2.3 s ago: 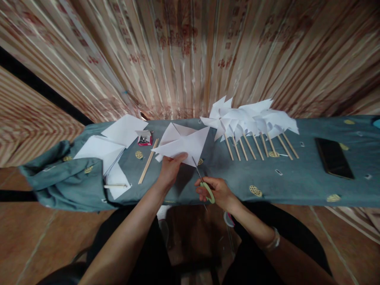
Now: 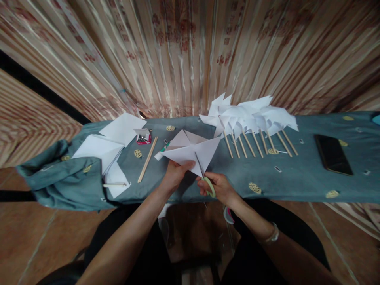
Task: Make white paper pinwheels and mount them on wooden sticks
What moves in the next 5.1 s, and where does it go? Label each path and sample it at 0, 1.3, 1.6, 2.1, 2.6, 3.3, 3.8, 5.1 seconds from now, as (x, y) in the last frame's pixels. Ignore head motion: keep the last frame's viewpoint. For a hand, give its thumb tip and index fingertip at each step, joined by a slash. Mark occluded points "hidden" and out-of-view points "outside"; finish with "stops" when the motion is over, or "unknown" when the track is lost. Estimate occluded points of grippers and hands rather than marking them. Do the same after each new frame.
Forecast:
white paper square with diagonal slits: (192, 148) (194, 149) (194, 150) (193, 150) (192, 150) (186, 153) (191, 158) (191, 164)
scissors with light green handles: (205, 177) (205, 177) (205, 177) (205, 177) (205, 177) (229, 178) (233, 164) (231, 166)
left hand: (196, 162)/(192, 157) (198, 165)/(194, 160) (198, 165)/(194, 161) (198, 166)/(195, 162) (198, 165)/(195, 162) (193, 168)/(189, 162) (198, 173)/(194, 169) (166, 157)/(164, 147)
right hand: (197, 183)/(197, 184) (196, 181)/(201, 185) (197, 181)/(200, 184) (197, 181)/(200, 184) (196, 180)/(202, 186) (222, 186)/(228, 182) (234, 169)/(240, 163) (231, 173)/(235, 172)

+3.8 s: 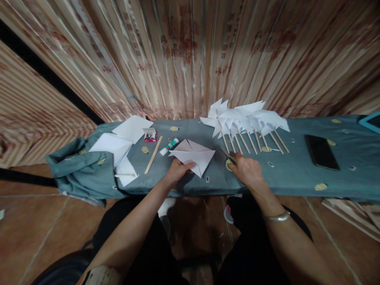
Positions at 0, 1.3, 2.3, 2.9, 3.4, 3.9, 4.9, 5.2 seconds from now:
green and white glue stick: (172, 144) (171, 145) (196, 145) (201, 142) (200, 147) (199, 147) (194, 147) (194, 147)
white glue stick cap: (163, 151) hidden (180, 154) (170, 152) (163, 150) stops
left hand: (197, 164)/(194, 162) (170, 153)/(169, 144) (181, 152)/(182, 150) (175, 149)/(177, 142) (193, 172)/(193, 162) (195, 171)/(192, 160) (196, 174)/(196, 162) (195, 174)/(196, 162)
right hand: (230, 163)/(236, 158) (228, 167)/(232, 166) (196, 144)/(197, 146) (196, 144)/(199, 147) (194, 151)/(199, 151) (193, 151)/(197, 151) (190, 152)/(193, 152) (190, 153)/(193, 152)

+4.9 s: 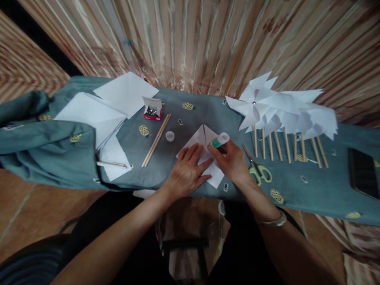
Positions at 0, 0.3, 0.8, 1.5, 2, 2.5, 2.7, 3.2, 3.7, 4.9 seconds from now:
green and white glue stick: (218, 142) (218, 141) (220, 140) (216, 145) (219, 142) (221, 145) (219, 146) (222, 145) (221, 141) (230, 138)
right hand: (210, 147)/(212, 145) (209, 148)/(212, 146) (211, 146)/(213, 145) (209, 151)/(213, 149) (211, 147)/(213, 145) (213, 152)/(216, 149) (212, 153)/(214, 150) (214, 153)/(217, 150) (213, 148)/(215, 146) (221, 142)/(220, 143)

